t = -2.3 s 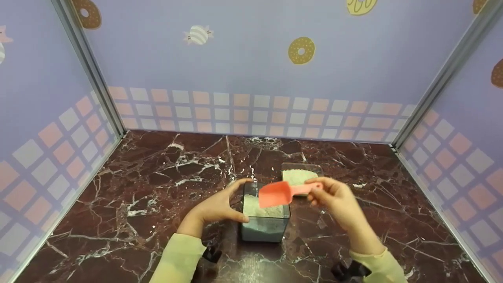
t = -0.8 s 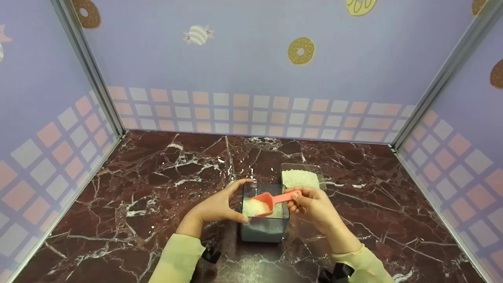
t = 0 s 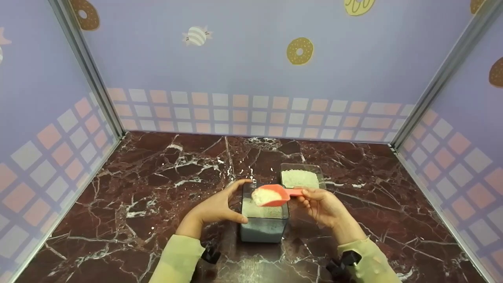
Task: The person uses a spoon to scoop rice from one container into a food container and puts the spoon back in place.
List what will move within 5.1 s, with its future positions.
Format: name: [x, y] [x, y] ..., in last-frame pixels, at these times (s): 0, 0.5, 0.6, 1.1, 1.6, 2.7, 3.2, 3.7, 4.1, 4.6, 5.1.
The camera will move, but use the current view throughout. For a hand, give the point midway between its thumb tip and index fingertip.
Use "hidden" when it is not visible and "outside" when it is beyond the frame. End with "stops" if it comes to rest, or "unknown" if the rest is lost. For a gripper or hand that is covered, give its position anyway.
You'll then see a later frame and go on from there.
red plastic scoop: [281, 194] [309, 171] [313, 170] [321, 173] [321, 171] [305, 173] [281, 197] [273, 208] [267, 206] [264, 204] [268, 202]
right hand: [295, 187] [326, 170] [330, 168] [330, 169] [327, 170] [326, 170] [295, 188] [277, 197] [271, 196] [276, 192] [284, 190]

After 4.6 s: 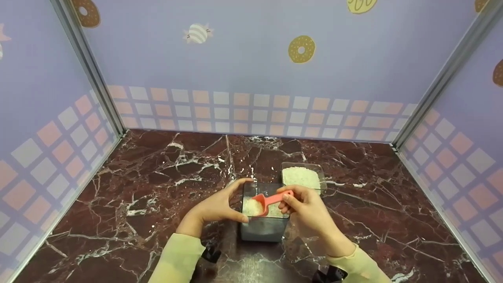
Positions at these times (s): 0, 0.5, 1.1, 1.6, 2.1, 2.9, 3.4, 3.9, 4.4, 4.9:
red plastic scoop: [264, 203] [268, 201] [276, 194] [306, 174] [320, 172] [327, 170] [320, 162] [291, 186] [276, 199] [270, 205]
right hand: [277, 191] [285, 189] [293, 184] [322, 171] [336, 165] [336, 165] [338, 163] [311, 176] [278, 193] [272, 195]

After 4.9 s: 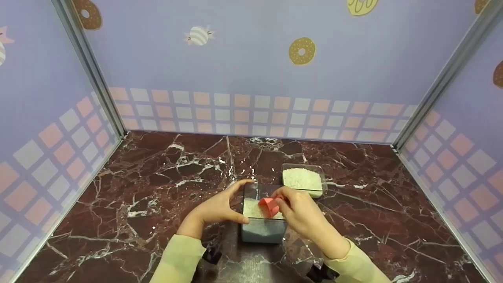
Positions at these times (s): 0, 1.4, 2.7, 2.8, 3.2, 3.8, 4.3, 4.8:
red plastic scoop: [270, 206] [273, 199] [322, 171] [323, 170] [324, 165] [305, 172] [278, 200] [267, 211]
right hand: [273, 196] [291, 186] [331, 165] [331, 165] [338, 162] [328, 165] [287, 193] [272, 202]

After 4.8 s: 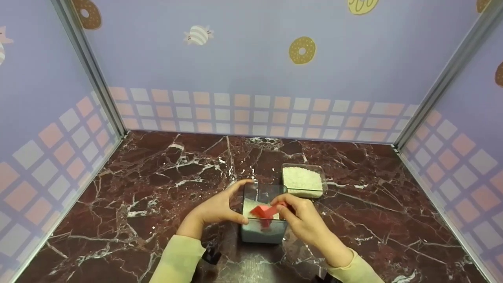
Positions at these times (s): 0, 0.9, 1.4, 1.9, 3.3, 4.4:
red plastic scoop: [266, 211] [269, 202] [275, 196] [290, 188] [326, 161] [265, 210]
right hand: [272, 202] [285, 188] [292, 185] [306, 177] [347, 159] [271, 205]

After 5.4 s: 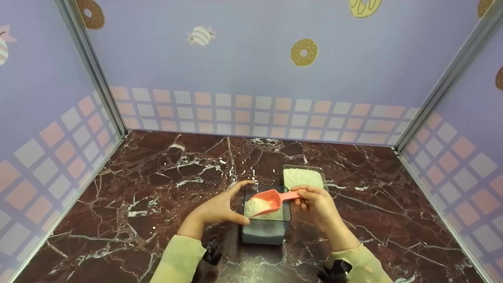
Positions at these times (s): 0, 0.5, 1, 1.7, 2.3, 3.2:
red plastic scoop: [273, 200] [287, 193] [317, 174] [325, 169] [285, 188] [265, 209]
right hand: [291, 188] [300, 184] [334, 168] [337, 165] [306, 180] [278, 200]

